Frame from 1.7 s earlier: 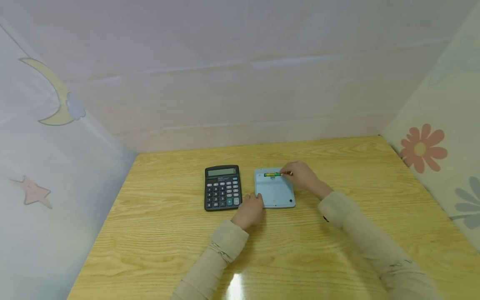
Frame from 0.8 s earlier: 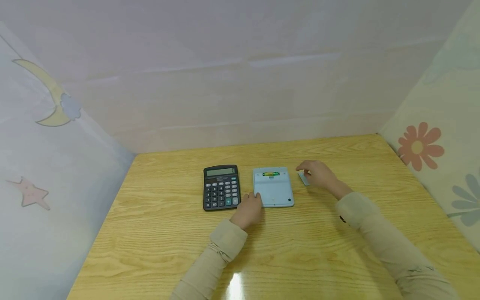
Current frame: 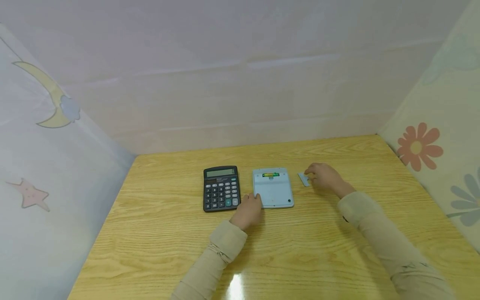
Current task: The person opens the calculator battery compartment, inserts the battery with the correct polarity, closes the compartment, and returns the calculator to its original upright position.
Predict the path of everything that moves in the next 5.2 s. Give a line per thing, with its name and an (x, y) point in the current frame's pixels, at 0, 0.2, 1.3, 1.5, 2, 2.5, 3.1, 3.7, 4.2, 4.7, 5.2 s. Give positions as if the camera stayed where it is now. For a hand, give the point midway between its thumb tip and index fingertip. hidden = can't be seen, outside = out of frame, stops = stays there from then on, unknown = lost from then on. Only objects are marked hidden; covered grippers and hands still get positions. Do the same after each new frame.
light blue battery cover: (304, 179) (304, 179) (303, 179) (303, 178) (303, 178) (302, 177) (304, 177) (296, 173) (291, 171) (286, 170) (279, 171)
right hand: (314, 177) (313, 178) (312, 178) (311, 178) (313, 177) (311, 177) (312, 177) (305, 173) (300, 171) (293, 170) (286, 171)

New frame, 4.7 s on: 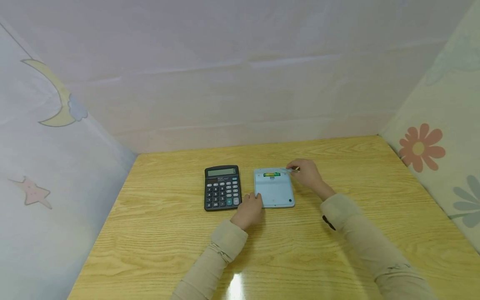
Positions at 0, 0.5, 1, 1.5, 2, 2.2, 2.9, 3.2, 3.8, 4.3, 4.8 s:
light blue battery cover: (287, 170) (280, 170) (275, 171) (271, 172) stops
right hand: (294, 170) (287, 170) (280, 171) (276, 172) (275, 173) (275, 173) (275, 176) stops

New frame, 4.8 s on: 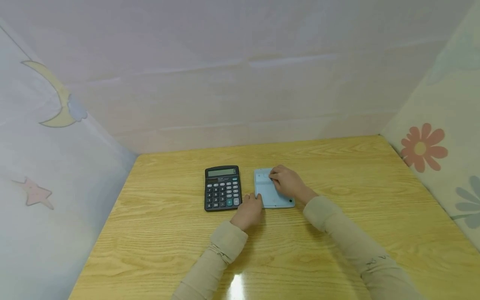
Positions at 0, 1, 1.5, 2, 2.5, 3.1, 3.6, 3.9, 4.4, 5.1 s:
left hand: (266, 203) (265, 202) (266, 193) (269, 192) (268, 190) (267, 186) (267, 182) (267, 181) (268, 179) (273, 177)
right hand: (276, 179) (285, 177) (287, 179) (287, 179) (285, 179) (286, 177) (286, 176) (284, 174) (283, 172) (284, 168)

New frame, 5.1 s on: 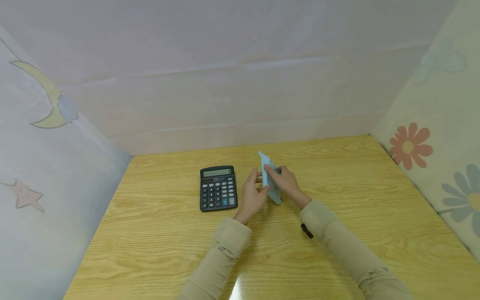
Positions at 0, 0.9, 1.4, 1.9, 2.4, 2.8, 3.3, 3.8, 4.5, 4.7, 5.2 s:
left hand: (268, 176) (273, 174) (277, 174) (276, 174) (275, 175) (275, 176) (276, 178) (273, 181) (272, 183) (273, 185) (273, 191)
right hand: (278, 167) (282, 164) (285, 163) (283, 164) (283, 162) (286, 160) (286, 161) (288, 165) (289, 166) (290, 168) (291, 172)

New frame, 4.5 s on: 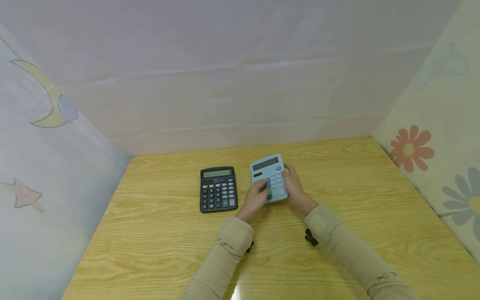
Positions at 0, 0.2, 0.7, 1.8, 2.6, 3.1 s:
left hand: (273, 184) (273, 186) (273, 192) (261, 195) (262, 196) unknown
right hand: (289, 167) (290, 170) (292, 173) (290, 175) (291, 178) unknown

